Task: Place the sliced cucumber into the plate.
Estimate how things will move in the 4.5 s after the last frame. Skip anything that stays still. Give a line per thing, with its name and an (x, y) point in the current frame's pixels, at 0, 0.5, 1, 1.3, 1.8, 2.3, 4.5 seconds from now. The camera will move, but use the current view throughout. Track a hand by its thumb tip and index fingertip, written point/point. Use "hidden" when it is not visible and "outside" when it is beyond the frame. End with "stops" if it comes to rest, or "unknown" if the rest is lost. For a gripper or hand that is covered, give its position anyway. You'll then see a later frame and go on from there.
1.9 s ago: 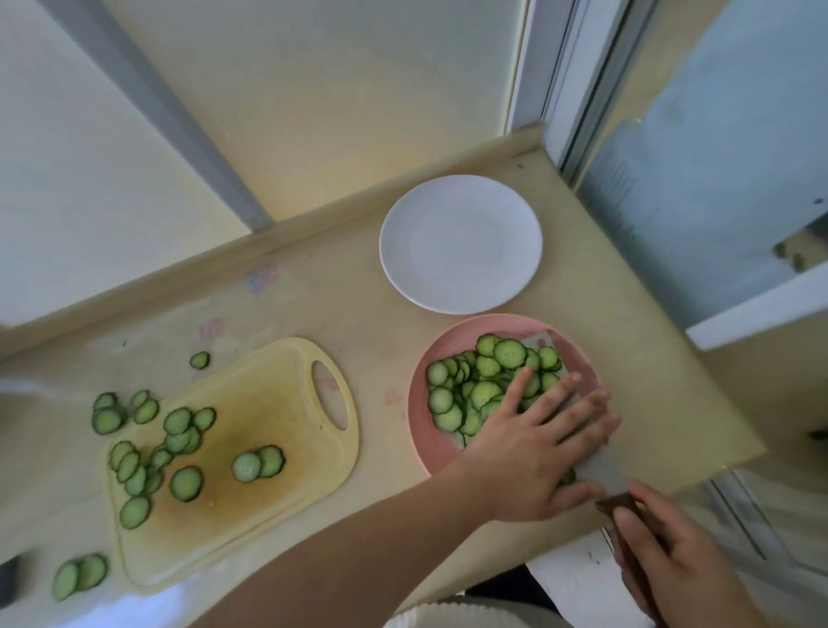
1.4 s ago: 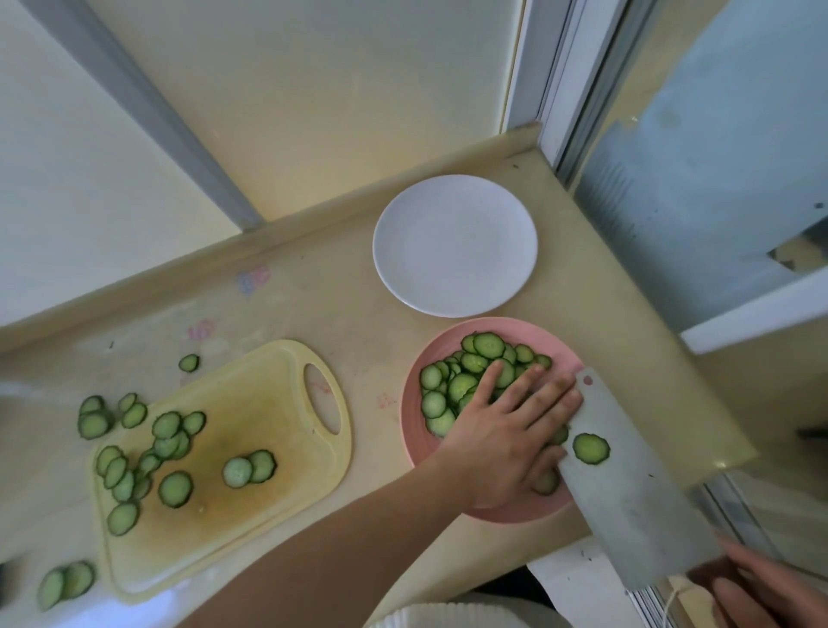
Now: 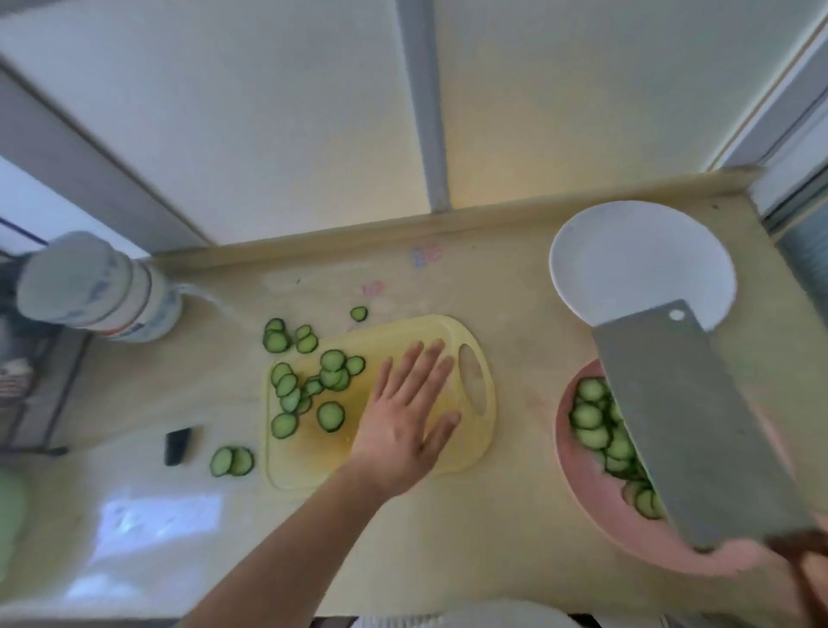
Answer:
steel cleaver with wooden handle: hidden (463, 416) (420, 403) (375, 396) (330, 411) (355, 424) hidden
small pile of cucumber slices: (314, 391) (314, 391) (314, 391) (319, 385) (308, 399) (338, 405) hidden

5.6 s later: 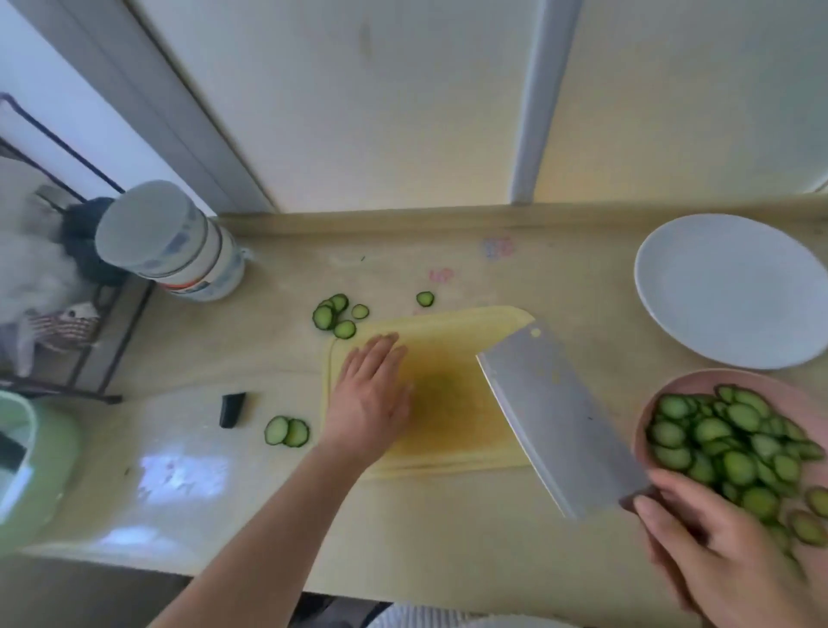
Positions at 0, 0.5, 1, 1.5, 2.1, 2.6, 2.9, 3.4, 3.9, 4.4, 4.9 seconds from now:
steel cleaver with wooden handle: hidden (437, 396) (423, 397) (408, 402) (405, 401) (406, 408) (431, 413) (778, 481) outside (778, 376) (727, 297)
two leftover cucumber slices: (346, 405) (346, 405) (349, 396) (352, 403) (347, 411) (348, 410) (387, 392) (697, 482) (712, 511) hidden hidden

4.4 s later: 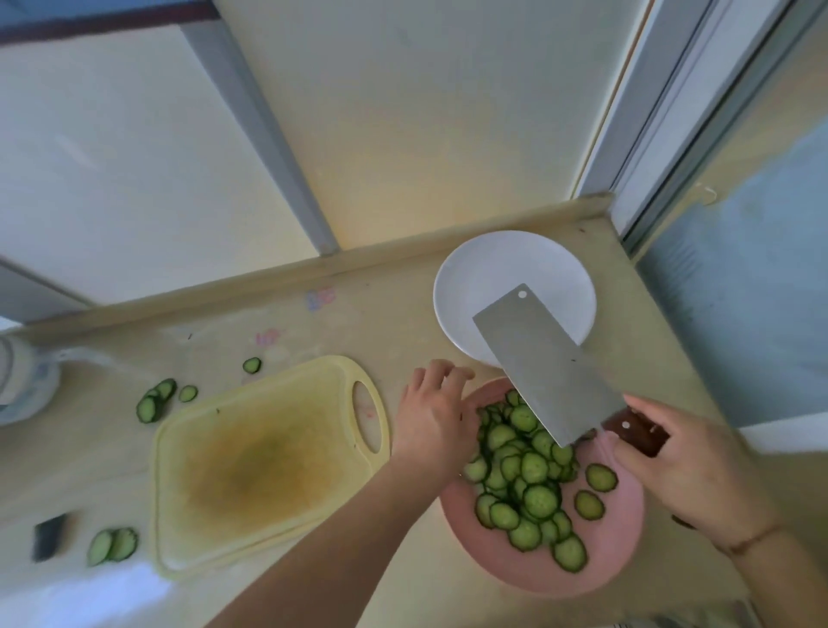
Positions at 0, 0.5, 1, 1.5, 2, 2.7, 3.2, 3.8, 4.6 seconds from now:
steel cleaver with wooden handle: (554, 370) (518, 303) (504, 298) (513, 295) (412, 284) stops
handful of stray cucumber slices: (113, 545) (113, 545) (113, 545) (113, 545) (137, 541) (132, 546) (160, 420) (191, 403) (185, 461)
left hand: (468, 407)/(470, 381) (440, 400)/(454, 391) (437, 405)/(451, 382) (336, 445)/(345, 428) (93, 545)/(124, 521) (97, 541)/(115, 520) (135, 425)/(136, 407) (160, 409)/(168, 384) (163, 468)/(168, 455)
right hand: (604, 438)/(615, 390) (566, 345)/(566, 308) (553, 338)/(553, 303) (542, 313)/(600, 285) (254, 372)/(244, 353) (180, 393)/(174, 382) (187, 400)/(183, 392) (156, 421)/(162, 378) (243, 409)/(245, 394)

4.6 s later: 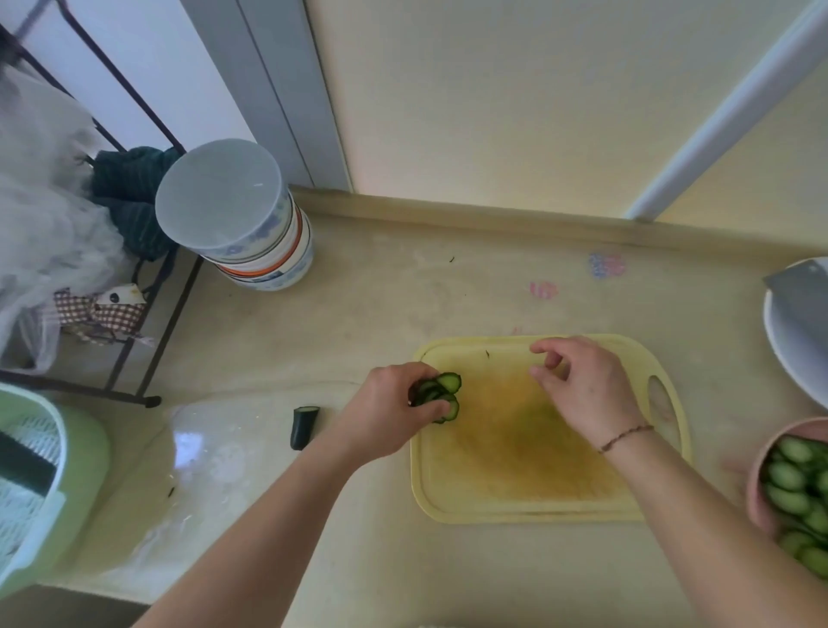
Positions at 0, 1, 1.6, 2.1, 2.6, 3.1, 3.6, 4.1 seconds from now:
handful of stray cucumber slices: (439, 395) (457, 421) (437, 435) (434, 434) (438, 427) (366, 458) (240, 481) outside
dark green cucumber end piece: (304, 426) (304, 426) (304, 426) (304, 426) (304, 426) (304, 426) (272, 444) outside
left hand: (447, 400)/(445, 386) (464, 418)/(473, 418) (437, 428)/(446, 427) (434, 427)/(444, 427) (442, 424)/(451, 423) (365, 456)/(375, 447) (240, 473)/(245, 467) outside/(207, 609)
right hand: (533, 366)/(530, 349) (469, 432)/(476, 439) (514, 351)/(502, 370) (500, 344)/(501, 359) (451, 441)/(455, 444) (372, 405)/(359, 403) (263, 466)/(260, 428) outside/(200, 621)

